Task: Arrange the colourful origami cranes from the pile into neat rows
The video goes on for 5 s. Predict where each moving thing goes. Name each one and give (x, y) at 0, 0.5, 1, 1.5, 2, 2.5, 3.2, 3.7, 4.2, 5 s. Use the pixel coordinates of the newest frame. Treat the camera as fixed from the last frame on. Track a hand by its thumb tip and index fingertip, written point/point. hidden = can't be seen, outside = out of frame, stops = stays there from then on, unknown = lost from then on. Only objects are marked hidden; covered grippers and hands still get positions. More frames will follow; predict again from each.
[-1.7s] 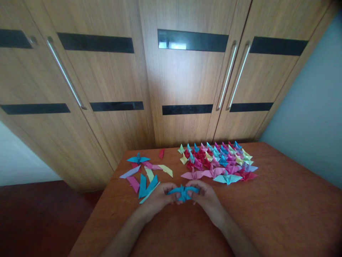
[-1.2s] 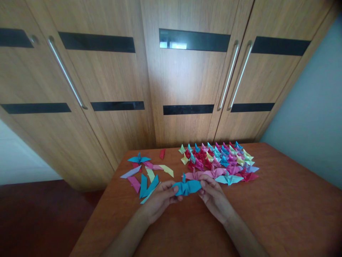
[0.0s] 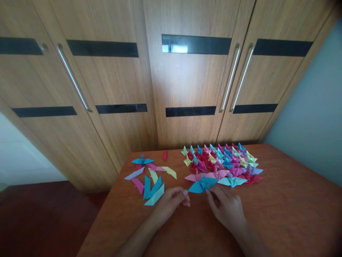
blue origami crane: (203, 186) (212, 184) stops
blue origami crane: (142, 161) (142, 161) (142, 161) (142, 161) (142, 161) (144, 160) (149, 155) (191, 193) (191, 196) (192, 198)
left hand: (187, 191)/(189, 202) (186, 190)/(191, 202) (187, 191)/(191, 203) (187, 191)/(191, 203) (175, 176)/(176, 180) (143, 157)/(140, 155) (145, 154)/(146, 154) (185, 192)/(189, 190) (185, 193)/(187, 188) (187, 195)/(187, 201)
right hand: (208, 194)/(208, 197) (217, 190)/(218, 193) (216, 188)/(217, 192) (216, 189)/(217, 193) (196, 195)/(197, 201) (193, 195)/(197, 203) (193, 196)/(197, 205) (197, 194)/(194, 201) (195, 194)/(196, 201) (199, 195)/(199, 203)

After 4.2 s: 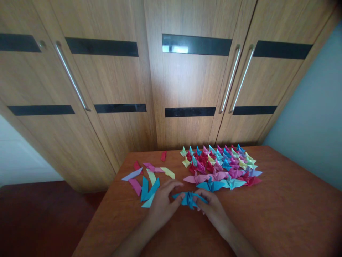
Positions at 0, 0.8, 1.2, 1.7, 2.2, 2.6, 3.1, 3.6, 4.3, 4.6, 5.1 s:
blue origami crane: (190, 198) (191, 200) (189, 193) (190, 191) (191, 192) (192, 193) (193, 190) (195, 190) (194, 190) (193, 188) (195, 187)
left hand: (184, 195)/(186, 190) (186, 198)/(185, 203) (180, 191)/(179, 198) (181, 189)/(180, 194) (183, 191)/(183, 194) (184, 193)/(185, 197) (179, 191)/(182, 189) (192, 199)/(197, 193) (190, 197)/(195, 196) (189, 192)/(194, 192) (192, 189)/(196, 188)
right hand: (194, 196)/(194, 203) (198, 197)/(197, 205) (203, 189)/(203, 199) (203, 186)/(205, 197) (208, 192)/(207, 197) (198, 201)/(199, 207) (198, 196)/(199, 202) (197, 202)/(195, 203) (199, 204)/(196, 208) (210, 210)/(210, 216) (212, 211)/(212, 217)

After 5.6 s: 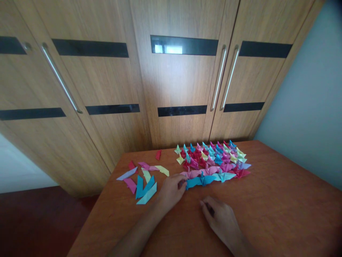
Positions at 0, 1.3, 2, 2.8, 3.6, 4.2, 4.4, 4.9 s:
mint green folded paper: (148, 194) (148, 194) (148, 194) (146, 197) (177, 202) (202, 200) (200, 199) (198, 192)
left hand: (185, 184)/(189, 184) (151, 191)/(153, 188) (149, 197)/(150, 192) (147, 199)/(145, 198) (168, 202)/(171, 202) (192, 214)/(201, 203) (203, 228)/(209, 209) (206, 223)/(207, 206)

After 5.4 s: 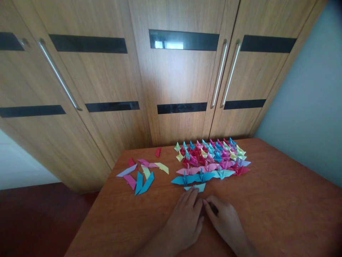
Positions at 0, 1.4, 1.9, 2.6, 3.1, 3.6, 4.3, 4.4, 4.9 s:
pink folded paper: (130, 181) (132, 185) (128, 184) (143, 182) (193, 202) (209, 192) (217, 187) (217, 187) (214, 185)
left hand: (203, 218)/(205, 203) (130, 187)/(132, 183) (124, 186)/(128, 185) (138, 185)/(141, 182) (191, 203)/(193, 200) (183, 202)/(185, 196) (163, 190)/(167, 185) (161, 189)/(164, 185) (142, 177)/(143, 174)
right hand: (206, 203)/(206, 210) (194, 205)/(194, 212) (194, 205)/(194, 212) (192, 205)/(194, 213) (193, 199)/(191, 193) (212, 191)/(212, 184) (222, 184)/(227, 187) (222, 184)/(227, 189) (217, 186)/(218, 188)

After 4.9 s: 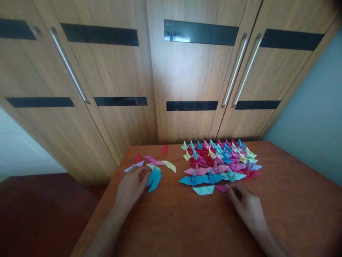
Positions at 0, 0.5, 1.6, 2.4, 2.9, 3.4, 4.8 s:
blue folded paper: (152, 176) (151, 177) (202, 205) (244, 197) (252, 188) stops
blue folded paper: (156, 182) (156, 182) (156, 182) (156, 182) (156, 182) (156, 182) (163, 181)
left hand: (150, 174)/(150, 171) (150, 180)/(149, 177) (200, 205)/(200, 209) (227, 203)/(229, 205) (202, 193)/(205, 198) (162, 172)/(163, 173) (164, 183)/(164, 183)
right hand: (228, 188)/(228, 190) (196, 205)/(198, 214) (199, 202)/(198, 206) (245, 196)/(242, 198) (254, 186)/(261, 181) (254, 184)/(259, 181) (189, 210)/(187, 214)

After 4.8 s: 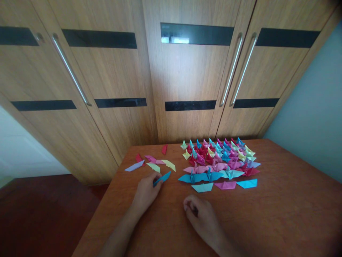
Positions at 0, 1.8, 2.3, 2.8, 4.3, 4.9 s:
blue folded paper: (162, 178) hidden (266, 179) (270, 179) stops
lavender folded paper: (135, 166) (135, 166) (135, 166) (135, 166) (170, 177) (199, 199)
left hand: (163, 181)/(164, 181) (175, 186)/(176, 184) (174, 185)/(175, 183) (155, 172)/(157, 171) (166, 177)/(168, 176) (191, 200)/(197, 197)

